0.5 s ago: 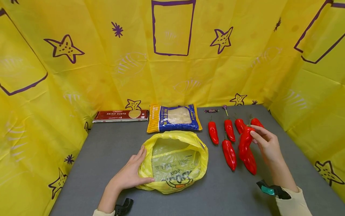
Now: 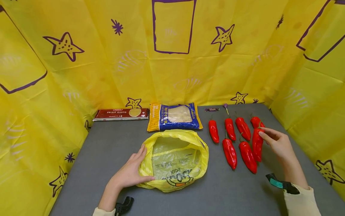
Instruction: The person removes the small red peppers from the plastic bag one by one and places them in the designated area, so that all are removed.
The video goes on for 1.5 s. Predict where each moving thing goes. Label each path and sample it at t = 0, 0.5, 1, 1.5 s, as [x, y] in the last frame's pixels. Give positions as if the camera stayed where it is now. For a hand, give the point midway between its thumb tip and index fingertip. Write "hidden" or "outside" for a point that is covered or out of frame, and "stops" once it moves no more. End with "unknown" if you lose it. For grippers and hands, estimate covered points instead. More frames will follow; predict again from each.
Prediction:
small red pepper: [257, 145] [261, 150] stops
right hand: [258, 131] [260, 137] stops

